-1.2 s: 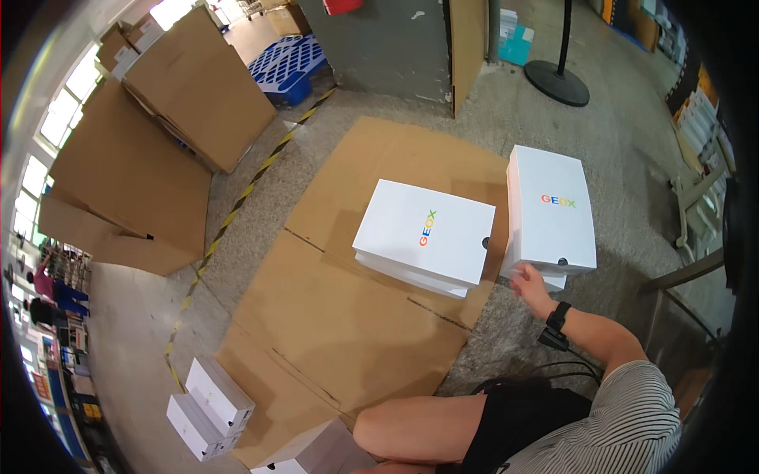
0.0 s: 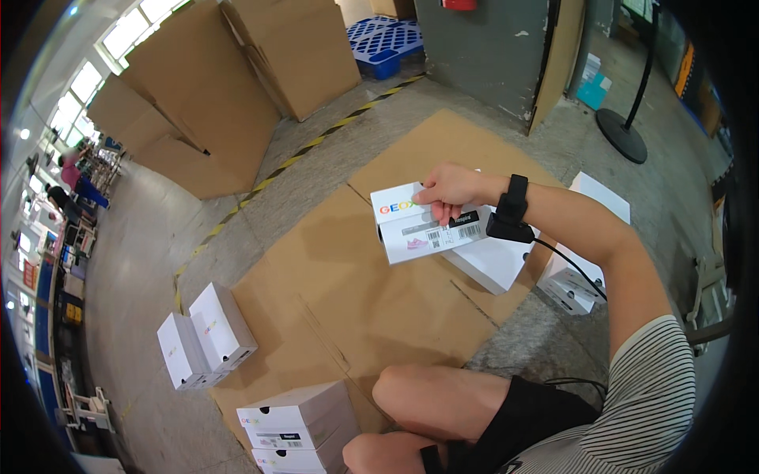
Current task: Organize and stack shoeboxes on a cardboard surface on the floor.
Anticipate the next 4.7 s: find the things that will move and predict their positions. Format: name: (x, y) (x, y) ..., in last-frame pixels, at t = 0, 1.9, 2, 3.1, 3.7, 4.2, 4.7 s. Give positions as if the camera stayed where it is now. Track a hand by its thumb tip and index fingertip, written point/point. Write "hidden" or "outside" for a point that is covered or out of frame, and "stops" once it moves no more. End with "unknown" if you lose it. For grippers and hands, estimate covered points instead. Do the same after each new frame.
white GEOX shoebox: (429, 220) (386, 303) (387, 303) (263, 304) (246, 302) stops
left hand: outside outside outside outside outside outside (341, 470)/outside
right hand: (417, 199)/(430, 211) (393, 294)/(393, 277) (397, 296)/(400, 280) (297, 324)/(294, 320) (273, 317)/(269, 316) (278, 412)/(276, 406) (386, 304)/(385, 296)

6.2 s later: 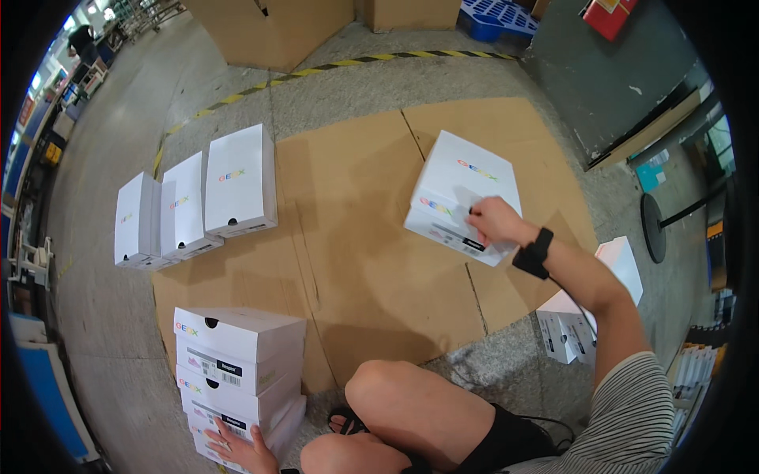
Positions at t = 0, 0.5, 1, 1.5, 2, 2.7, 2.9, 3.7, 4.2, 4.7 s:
white GEOX shoebox: (464, 196) (428, 202) (452, 206) (451, 254) stops
white GEOX shoebox: (235, 345) (235, 345) (235, 345) (235, 345) (235, 369) (293, 114) (318, 81) (286, 156) stops
white GEOX shoebox: (235, 397) (235, 397) (235, 397) (235, 397) (235, 397) (235, 397) (235, 397) (235, 397) (223, 376) (265, 294)
white GEOX shoebox: (237, 441) (237, 441) (237, 441) (237, 441) (237, 441) (237, 441) (237, 441) (237, 441) (237, 441) (248, 430)
left hand: (256, 424)/(214, 420) (257, 438)/(216, 437) (271, 442)/(227, 438) (268, 436)/(221, 442) (267, 441)/(233, 436) (271, 445)/(233, 439) (270, 443)/(232, 437) (269, 447)/(229, 444) (256, 407)/(209, 409) (253, 445)/(227, 446)
right hand: (472, 219)/(479, 231) (441, 191)/(450, 198) (474, 196)/(487, 200) (315, 339)/(304, 326) (236, 364)/(229, 341) (296, 128)/(309, 103) (333, 159)/(331, 145) (316, 203)/(308, 193) (231, 380)/(221, 361) (278, 269)/(285, 271)

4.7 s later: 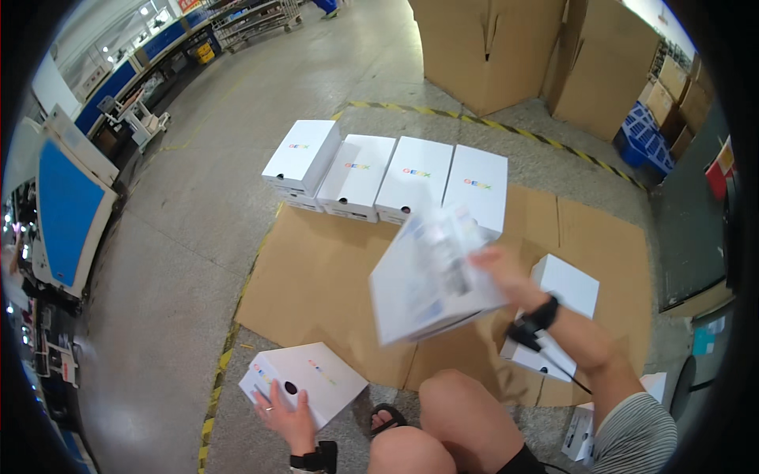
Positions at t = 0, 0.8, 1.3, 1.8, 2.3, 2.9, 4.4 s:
white GEOX shoebox: (555, 310) (555, 310) (555, 310) (555, 310) (567, 357) (566, 389) (566, 389)
white GEOX shoebox: (434, 273) (532, 206) (527, 205) (517, 206) (524, 199) stops
white GEOX shoebox: (304, 382) (321, 373) (323, 373) (332, 375) (314, 372) (511, 175) (553, 218)
left hand: (303, 397)/(272, 384) (296, 387)/(262, 374) (290, 392)/(263, 377) (309, 385)/(273, 381) (281, 388)/(240, 374) (471, 269)/(413, 216) (464, 289)/(455, 276)
right hand: (471, 257)/(470, 262) (529, 236)/(525, 235) (535, 245)/(532, 243) (524, 245)/(520, 240) (560, 312)/(566, 298) (538, 327)/(517, 277) (576, 245)/(579, 245)

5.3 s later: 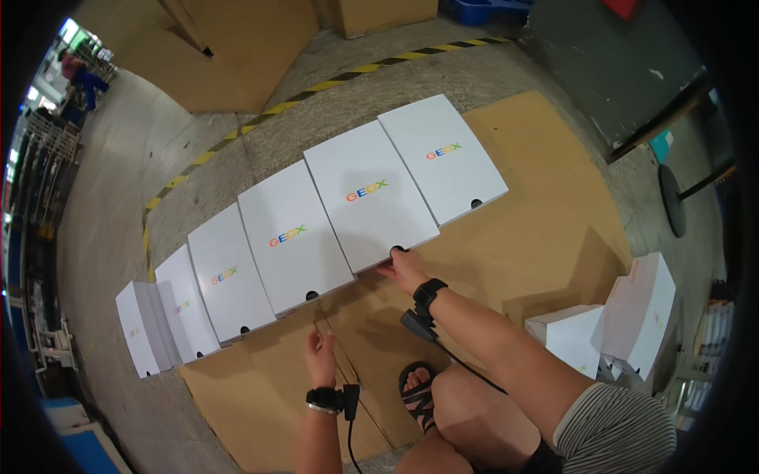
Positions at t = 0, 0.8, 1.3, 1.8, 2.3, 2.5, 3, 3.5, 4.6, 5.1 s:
white GEOX shoebox: (370, 196) (445, 126) (450, 131) (445, 133) (389, 179) (335, 192) (314, 175) (385, 144) (428, 160) (422, 161)
white GEOX shoebox: (442, 158) (442, 158) (442, 158) (442, 158) (442, 158) (442, 158) (432, 158) (520, 139) (484, 127) (482, 131)
left hand: (329, 334)/(315, 329) (344, 339)/(332, 336) (365, 358)/(349, 353) (385, 350)/(367, 341) (388, 265)/(371, 236) (328, 280)/(325, 257) (301, 260)/(299, 239) (381, 211)/(369, 190) (426, 200)/(417, 208) (422, 200)/(409, 209)
right hand: (392, 248)/(387, 250) (477, 172)/(467, 173) (478, 178)/(468, 180) (476, 179)/(466, 182) (437, 250)/(422, 247) (462, 229)/(454, 235) (466, 205)/(457, 207) (551, 199)/(536, 199) (515, 170)/(510, 174) (512, 176)/(507, 179)

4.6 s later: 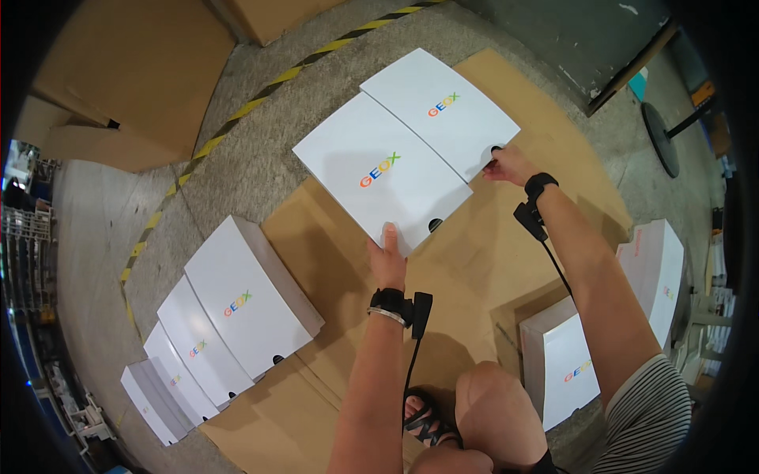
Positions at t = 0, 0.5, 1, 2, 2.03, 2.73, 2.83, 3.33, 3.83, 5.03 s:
white GEOX shoebox: (249, 299) (249, 299) (249, 299) (255, 318) (268, 320) (394, 415) (380, 399) (373, 147) (364, 129) (385, 158)
white GEOX shoebox: (381, 172) (375, 174) (381, 175) (381, 175) (381, 175) (381, 175) (381, 175) (381, 175) (381, 175) (443, 218)
white GEOX shoebox: (442, 110) (441, 116) (458, 115) stops
left hand: (388, 224)/(382, 228) (383, 225)/(374, 231) (387, 247)/(350, 250) (279, 366)/(264, 361) (290, 357)/(270, 349) (422, 453)/(417, 450) (424, 459)/(423, 456) (397, 258)/(380, 245) (314, 202)/(297, 213) (406, 241)/(371, 231)
right hand: (491, 153)/(486, 157) (489, 160)/(483, 165) (483, 245)/(477, 248) (477, 330)/(473, 329) (489, 326)/(485, 326) (448, 395)/(428, 383) (466, 399)/(431, 367) (461, 174)/(454, 149) (445, 166)/(436, 144) (432, 222)/(427, 228)

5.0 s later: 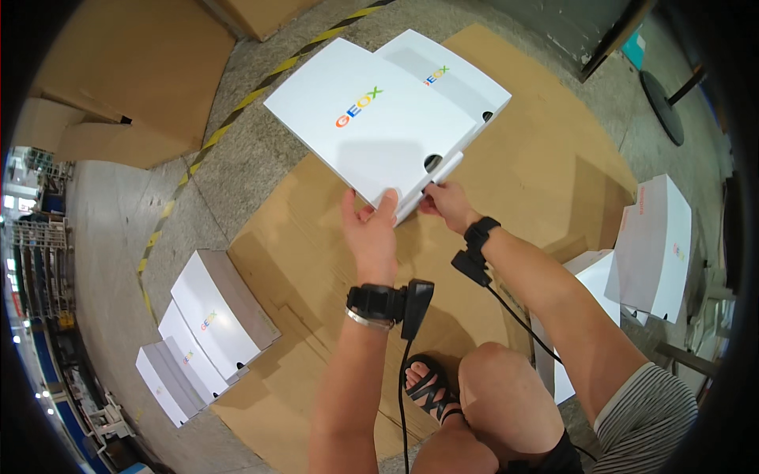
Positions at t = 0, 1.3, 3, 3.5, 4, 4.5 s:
white GEOX shoebox: (221, 315) (221, 315) (221, 315) (219, 323) (319, 361) (266, 373)
white GEOX shoebox: (365, 118) (427, 162) (403, 185) stops
white GEOX shoebox: (434, 180) hidden (387, 238) stops
left hand: (389, 192)/(361, 189) (453, 259)/(419, 246) (252, 350)/(254, 349) (244, 355)/(252, 347) (356, 416)/(333, 401) (259, 403)/(272, 376)
right hand: (424, 186)/(421, 193) (509, 145)/(509, 150) (559, 249)/(555, 243) (523, 271)/(519, 265) (385, 361)/(399, 334) (327, 344)/(318, 335)

